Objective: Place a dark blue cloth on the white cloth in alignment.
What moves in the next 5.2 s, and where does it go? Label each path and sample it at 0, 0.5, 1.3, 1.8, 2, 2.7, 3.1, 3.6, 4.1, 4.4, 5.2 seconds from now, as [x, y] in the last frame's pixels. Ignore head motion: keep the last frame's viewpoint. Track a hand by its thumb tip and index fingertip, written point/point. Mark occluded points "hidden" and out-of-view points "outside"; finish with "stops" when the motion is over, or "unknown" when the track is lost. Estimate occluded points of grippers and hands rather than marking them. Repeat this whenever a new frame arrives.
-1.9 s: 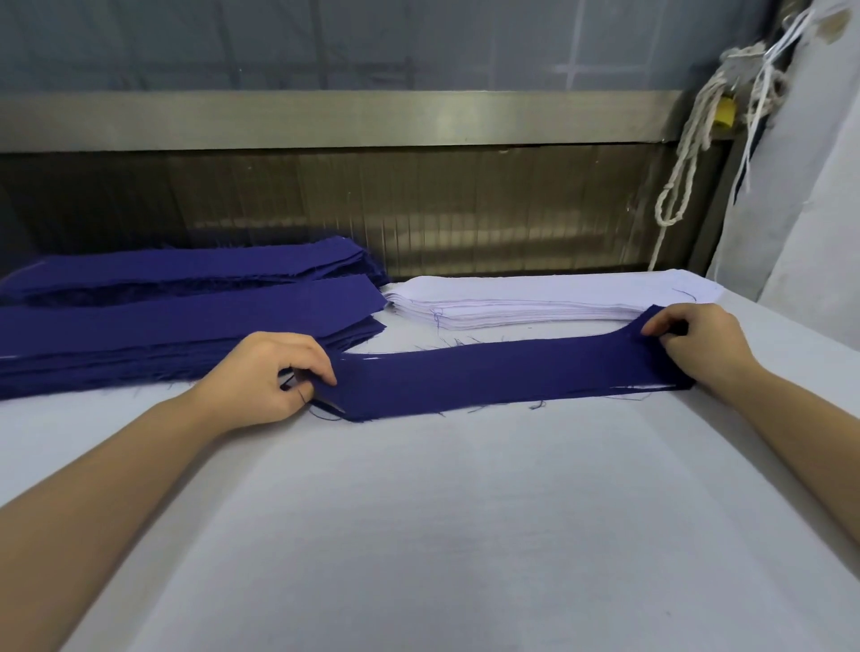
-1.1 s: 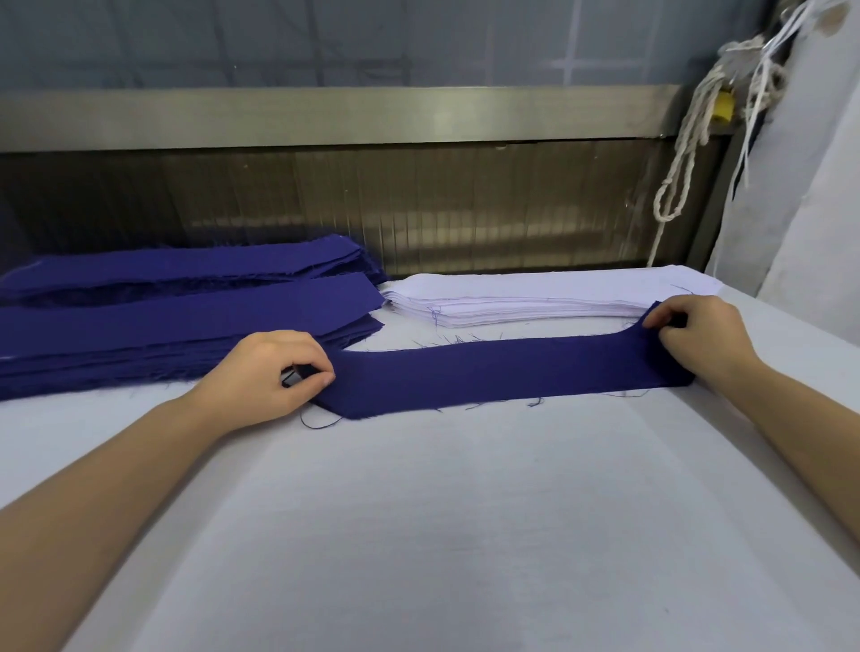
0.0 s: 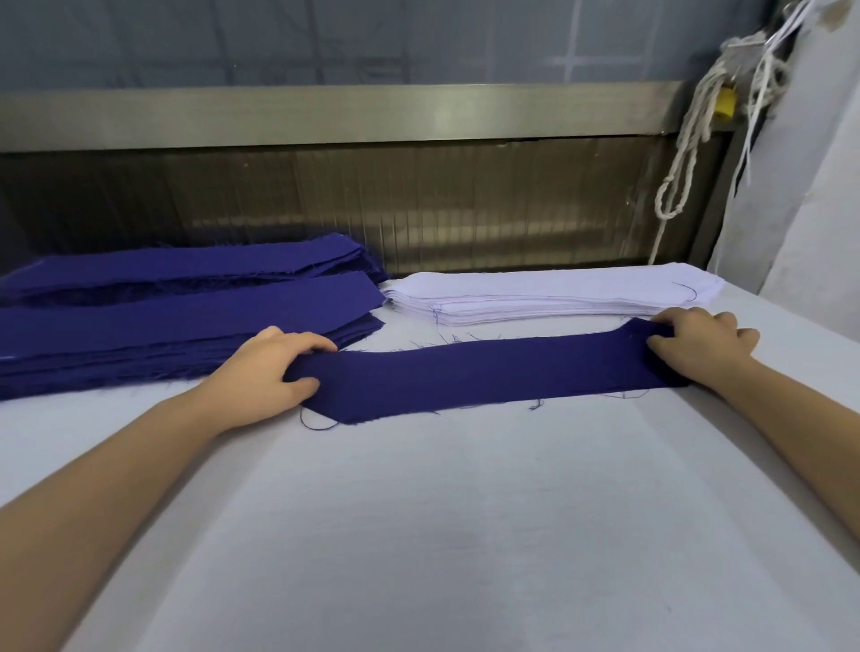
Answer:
dark blue layered cloth strip: [497, 370] [471, 339] [199, 304] [169, 309] [173, 314] stops
dark blue cloth strip: [195, 262] [195, 262] [195, 262] [195, 262] [195, 262] [195, 262] [190, 260] [183, 254] [204, 250] [262, 272] [438, 353]
left hand: [316, 377]/[339, 344] [285, 319]/[307, 316] [33, 290]/[11, 266] outside outside [124, 276]/[126, 253] [201, 274]/[196, 259] [206, 247]/[211, 236] [135, 264]/[143, 258] [186, 297]/[189, 285] [330, 371]/[327, 367]
right hand: [662, 339]/[652, 323] [643, 308]/[641, 302] [382, 280]/[383, 256] [339, 282]/[340, 254] [337, 288]/[341, 261] [297, 251]/[289, 247] [289, 252]/[293, 253] [288, 215]/[283, 220] [359, 229]/[349, 231] [450, 263]/[441, 263] [584, 316]/[591, 338]

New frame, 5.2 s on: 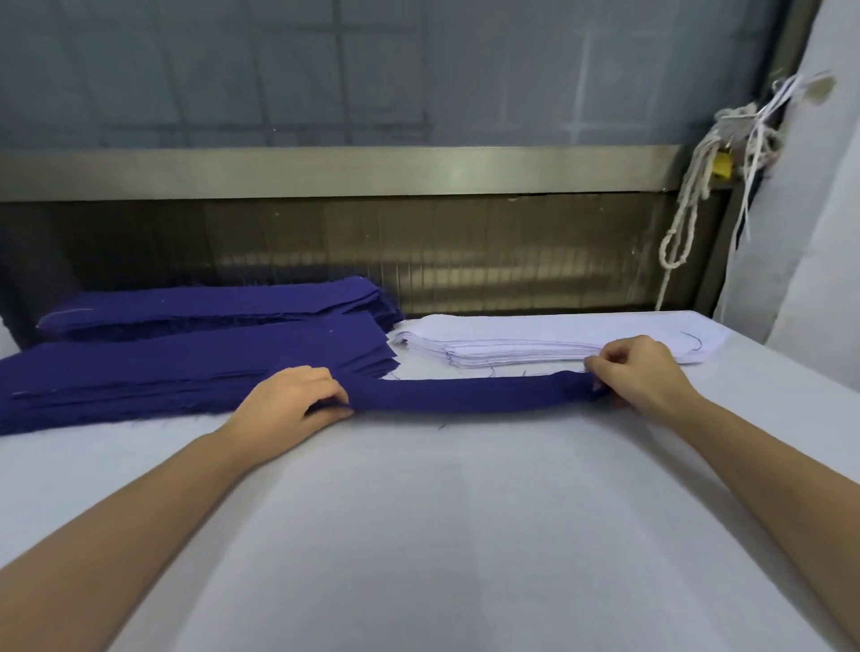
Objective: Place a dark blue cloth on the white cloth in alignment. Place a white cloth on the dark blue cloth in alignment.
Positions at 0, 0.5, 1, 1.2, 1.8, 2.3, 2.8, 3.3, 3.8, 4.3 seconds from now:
dark blue cloth strip: [450, 395] [464, 407] [477, 418] [480, 419] [482, 434] stops
white cloth strip: [562, 328] [562, 328] [562, 328] [562, 328] [574, 329] [578, 328] [580, 328] [557, 321] [498, 328] [476, 398]
left hand: [347, 410]/[345, 407] [355, 401]/[365, 405] [380, 416]/[391, 400] [388, 411]/[393, 402] [426, 329]/[430, 317] [451, 324]/[446, 324] [458, 320]/[446, 318] [419, 293]/[419, 302] [364, 328]/[366, 328] [330, 381]/[328, 394]
right hand: [592, 363]/[599, 385] [557, 390]/[544, 376] [561, 394]/[574, 352] [562, 393]/[582, 353] [501, 327]/[490, 329] [489, 324]/[497, 328] [493, 313]/[487, 318] [532, 315]/[513, 307] [598, 325]/[576, 314] [610, 377]/[577, 374]

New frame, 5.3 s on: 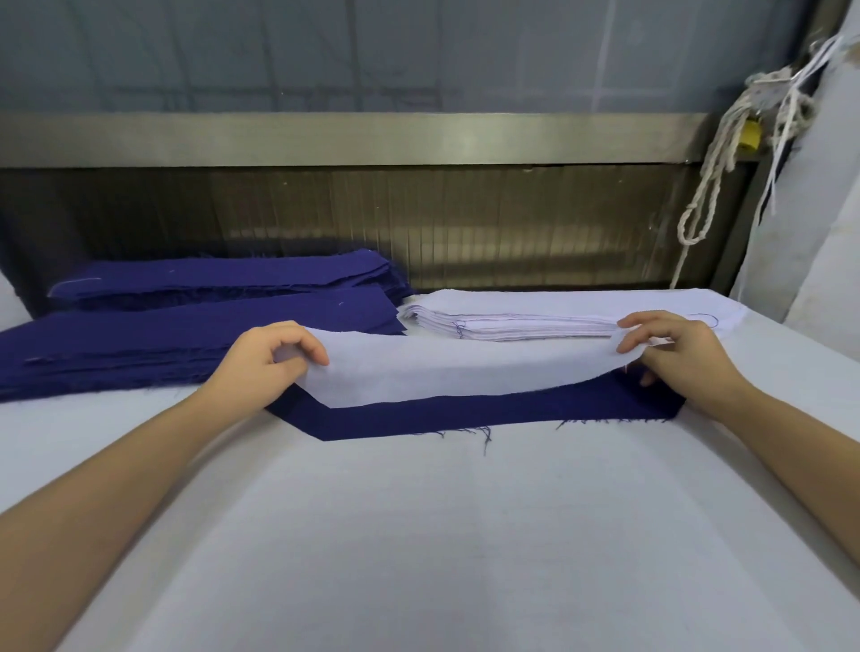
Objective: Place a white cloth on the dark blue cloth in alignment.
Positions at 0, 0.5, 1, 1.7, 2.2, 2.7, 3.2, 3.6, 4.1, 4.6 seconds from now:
white cloth strip: [470, 367] [479, 389] [485, 387] [489, 390] [489, 391] [491, 390] [485, 397] stops
left hand: [289, 361]/[322, 362] [297, 385]/[321, 394] [314, 394]/[332, 398] [309, 399]/[331, 406] [313, 399]/[340, 391] [311, 382]/[330, 383] [297, 321]/[312, 316] [306, 279]/[303, 262] [340, 288]/[348, 273] [402, 288]/[408, 266]
right hand: [649, 354]/[623, 354] [652, 353]/[623, 360] [639, 356]/[619, 355] [641, 369]/[621, 369] [642, 366]/[625, 371] [659, 353]/[654, 355] [496, 319]/[486, 312] [370, 282]/[364, 265] [414, 316]/[418, 309] [437, 282]/[433, 276]

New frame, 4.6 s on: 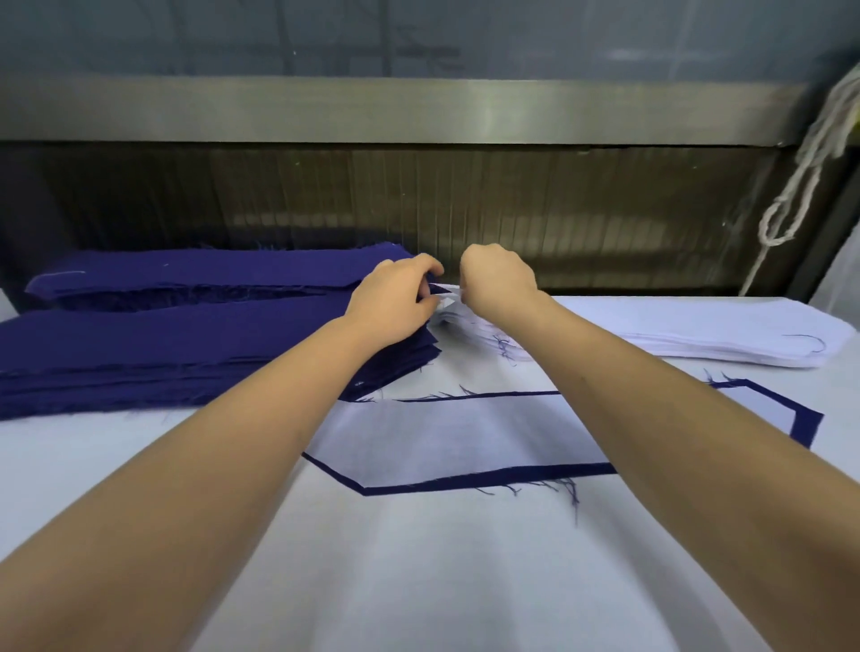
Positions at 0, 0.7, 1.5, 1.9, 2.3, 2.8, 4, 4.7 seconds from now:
white cloth strip: [638, 317] [631, 309] [615, 314] [554, 322] [533, 375] [535, 422] [541, 424] [541, 424]
left hand: [434, 293]/[441, 266] [446, 263]/[460, 267] [416, 249]/[420, 220] [345, 300]/[356, 250] [333, 359]/[350, 311] [328, 401]/[352, 360] [334, 426]/[353, 407] [340, 435]/[358, 417]
right hand: [475, 286]/[469, 277] [483, 272]/[485, 260] [544, 290]/[546, 271] [629, 316]/[634, 303] [683, 356]/[681, 322] [716, 374]/[700, 369] [741, 394]/[726, 401] [748, 407]/[720, 400]

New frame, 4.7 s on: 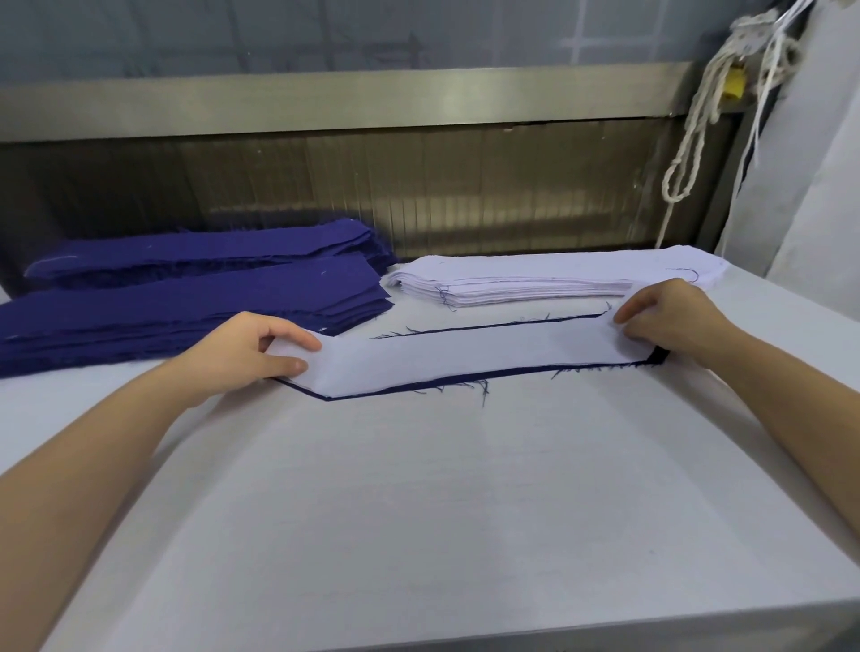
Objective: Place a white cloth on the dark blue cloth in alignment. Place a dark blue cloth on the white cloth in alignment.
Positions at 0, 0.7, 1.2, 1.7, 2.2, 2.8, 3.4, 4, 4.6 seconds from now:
dark blue cloth strip: [204, 246] [204, 246] [204, 246] [204, 246] [204, 246] [192, 242] [182, 237] [309, 255] [443, 320]
left hand: [307, 367]/[321, 350] [293, 364]/[318, 352] [296, 356]/[309, 354] [293, 310]/[303, 307] [279, 255]/[272, 236] [281, 245]/[280, 242] [265, 235]/[264, 224] [269, 270]/[268, 265] [286, 318]/[302, 309]
right hand: [634, 326]/[613, 323] [636, 325]/[616, 324] [628, 319]/[616, 302] [519, 292]/[510, 296] [341, 246]/[332, 223] [312, 236]/[307, 235] [315, 216]/[312, 216] [503, 252]/[495, 255] [616, 272]/[608, 296]

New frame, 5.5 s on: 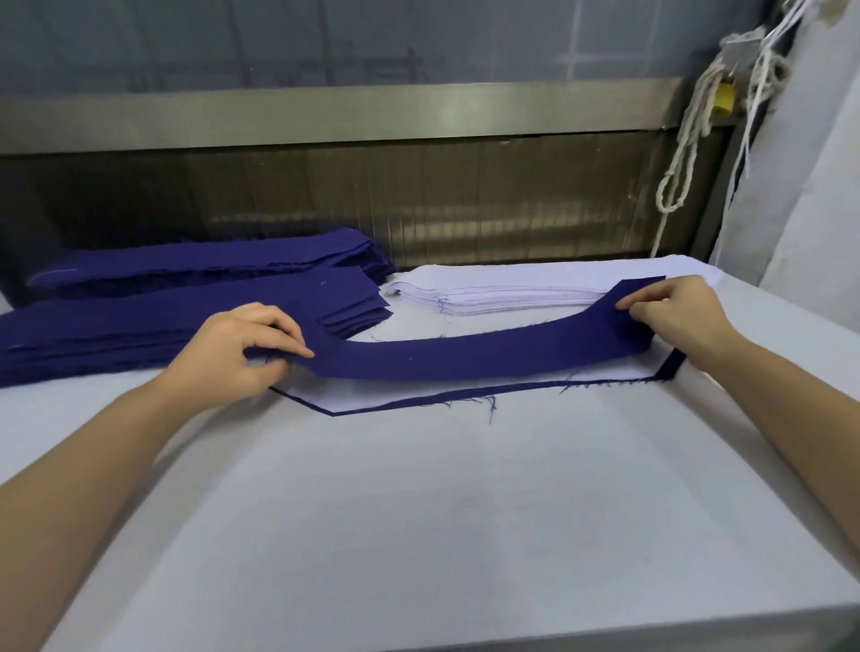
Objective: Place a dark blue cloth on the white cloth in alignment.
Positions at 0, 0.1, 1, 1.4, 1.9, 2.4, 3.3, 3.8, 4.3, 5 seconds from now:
dark blue cloth strip: [470, 356] [472, 352] [484, 364] [488, 362] [492, 365] [492, 365] [420, 308] [253, 297] [224, 309] [227, 310]
left hand: [283, 364]/[311, 356] [285, 366]/[314, 359] [302, 372]/[323, 360] [300, 365]/[323, 352] [306, 369]/[329, 357] [316, 373]/[328, 326] [234, 296]/[196, 261] unknown
right hand: [639, 307]/[616, 307] [642, 309]/[625, 314] [647, 321]/[636, 327] [654, 318]/[641, 325] [654, 333]/[647, 334] [671, 316]/[677, 327] [594, 275]/[599, 274] [400, 258]/[401, 257] [364, 275]/[372, 259] [320, 249]/[311, 241]

